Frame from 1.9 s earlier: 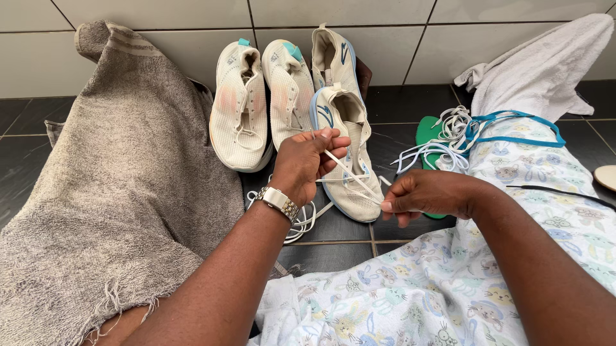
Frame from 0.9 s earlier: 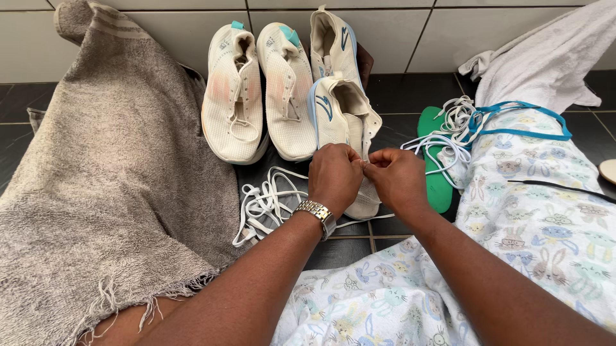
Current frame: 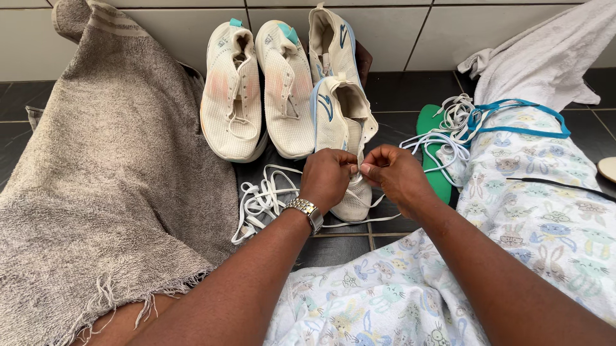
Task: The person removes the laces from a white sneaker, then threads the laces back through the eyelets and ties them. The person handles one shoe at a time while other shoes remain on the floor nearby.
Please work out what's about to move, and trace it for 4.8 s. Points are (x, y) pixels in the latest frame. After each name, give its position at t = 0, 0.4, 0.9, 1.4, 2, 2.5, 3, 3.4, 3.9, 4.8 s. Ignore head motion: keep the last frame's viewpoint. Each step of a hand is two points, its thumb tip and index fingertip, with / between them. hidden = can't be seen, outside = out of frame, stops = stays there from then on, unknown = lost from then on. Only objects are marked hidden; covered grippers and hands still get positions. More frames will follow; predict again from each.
white sneaker with blue trim: (346, 144) (350, 140) (349, 140) (346, 127) (340, 127) (331, 127) (335, 131) (357, 146) (359, 151) (363, 150)
white shoelace: (357, 177) (369, 164) (373, 165) (356, 158) (344, 160) (341, 153) (357, 155) (359, 176) (361, 172) (355, 167)
left hand: (357, 166)/(357, 162) (356, 187)/(352, 161) (343, 171)/(338, 152) (317, 145)/(323, 143) (307, 142)/(315, 137) (304, 142)/(309, 135) (313, 148)/(318, 139) (335, 159)/(339, 147) (320, 157)/(322, 153) (314, 140)/(315, 136)
right hand: (362, 166)/(364, 167) (418, 135)/(415, 135) (395, 145)/(396, 144) (428, 146)/(427, 149) (376, 141)/(377, 148) (367, 155)/(371, 161) (418, 143)/(414, 147) (371, 164)/(377, 162) (385, 168)/(388, 163) (372, 176)/(374, 165)

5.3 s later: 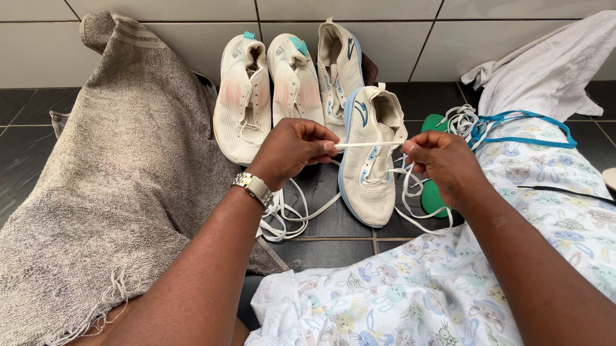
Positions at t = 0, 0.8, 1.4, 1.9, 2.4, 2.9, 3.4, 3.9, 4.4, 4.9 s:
white sneaker with blue trim: (371, 156) (371, 156) (371, 156) (377, 155) (372, 153) (366, 155) (370, 154) (365, 154) (358, 157) (366, 151)
white shoelace: (370, 145) (363, 168) (362, 168) (387, 174) (377, 173) (356, 180) (358, 178) (354, 173) (354, 170) (368, 180)
left hand: (331, 144)/(335, 143) (339, 159)/(339, 155) (366, 160)/(358, 156) (375, 171)/(359, 167) (357, 170)/(354, 175) (350, 169)/(351, 169) (356, 171)/(355, 170) (330, 151)/(339, 154) (335, 177)/(323, 171) (344, 123)/(345, 132)
right hand: (403, 145)/(401, 151) (384, 173)/(391, 166) (369, 167)/(364, 171) (392, 162)/(393, 169) (375, 167)/(377, 171) (360, 174)/(365, 174) (360, 178)/(363, 175) (361, 180)/(368, 181) (372, 161)/(373, 161) (378, 147)/(375, 160)

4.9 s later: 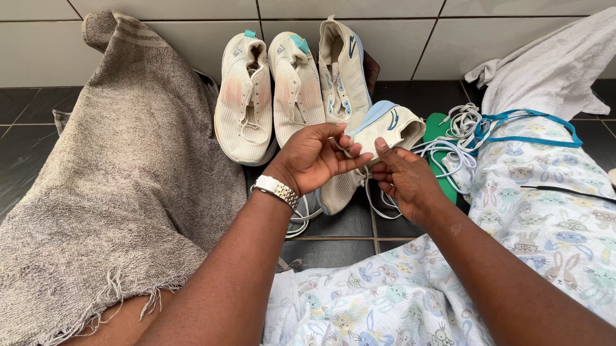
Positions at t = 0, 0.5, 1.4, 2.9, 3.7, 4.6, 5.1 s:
white sneaker with blue trim: (367, 149) (373, 160) (371, 158) (375, 152) (361, 162) stops
left hand: (344, 121)/(345, 130) (341, 158)/(336, 164) (326, 177)/(316, 170) (355, 173)/(345, 148) (348, 192)/(330, 175) (334, 162)/(329, 164) (357, 143)/(353, 152)
right hand: (379, 145)/(375, 158) (375, 159)/(381, 168) (396, 152)/(396, 154) (401, 142)/(398, 139) (379, 185)/(379, 152) (388, 184)/(394, 184) (387, 146)/(375, 151)

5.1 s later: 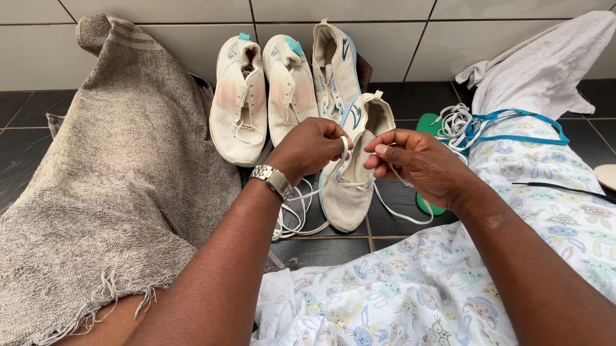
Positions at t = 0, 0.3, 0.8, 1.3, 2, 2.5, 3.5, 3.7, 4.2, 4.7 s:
white sneaker with blue trim: (354, 163) (354, 163) (354, 163) (375, 164) (390, 164) (368, 158) (368, 172) stops
white shoelace: (356, 177) (365, 173) (353, 174) (361, 159) (400, 155) (400, 152) (382, 174) (389, 170) (386, 167) (381, 170)
left hand: (352, 143)/(348, 152) (366, 151)/(374, 153) (350, 128)/(360, 134) (282, 110)/(283, 113) (385, 174)/(358, 147) (339, 181)/(339, 155) (346, 186)/(343, 179) (377, 166)/(366, 155) (356, 97)/(374, 96) (318, 83)/(332, 84)
right hand: (381, 145)/(370, 150) (369, 153)/(360, 147) (361, 186)/(356, 172) (438, 117)/(434, 128) (444, 124)/(432, 119) (499, 102)/(497, 88) (409, 136)/(398, 138) (424, 122)/(415, 105) (400, 168)/(397, 172) (427, 218)/(428, 216)

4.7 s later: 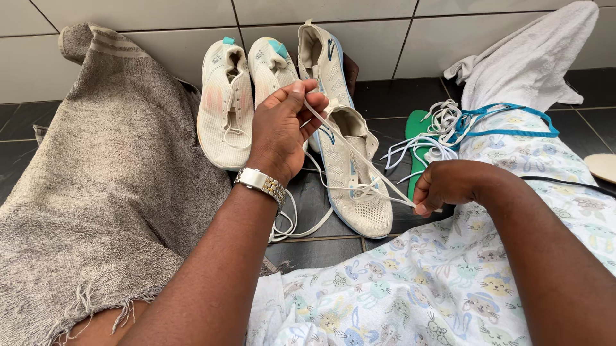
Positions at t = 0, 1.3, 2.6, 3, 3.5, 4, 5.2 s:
white shoelace: (368, 168) (374, 190) (371, 192) (372, 196) (367, 197) (371, 181) (370, 177)
left hand: (298, 82)/(314, 83) (367, 178)/(361, 182) (369, 171)/(360, 175) (372, 165)/(356, 173) (357, 162)/(348, 169) stops
right hand: (418, 216)/(419, 213) (371, 181)/(376, 176) (367, 176)/(370, 180) (366, 183)/(363, 182) (374, 171)/(376, 167) (393, 156)/(393, 162) (397, 136)/(390, 145)

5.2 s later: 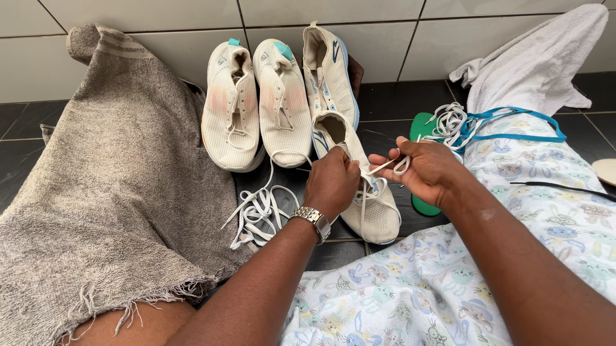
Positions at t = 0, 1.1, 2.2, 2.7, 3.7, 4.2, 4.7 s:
white sneaker with blue trim: (354, 177) (339, 162) (337, 161) (335, 168) (355, 161) (358, 162) (361, 159)
white shoelace: (373, 181) (356, 178) (344, 175) (330, 189) (338, 173) (339, 175) (361, 184)
left hand: (356, 165)/(349, 171) (348, 190)/(364, 156) (321, 181)/(313, 183) (318, 230)/(293, 200) (320, 147)/(316, 149) (320, 174)/(306, 152) (338, 184)/(329, 190)
right hand: (401, 140)/(394, 149) (351, 191)/(356, 181) (339, 182)/(347, 179) (344, 178)/(345, 178) (355, 181)/(357, 179) (360, 177)/(360, 181) (379, 158)/(374, 161)

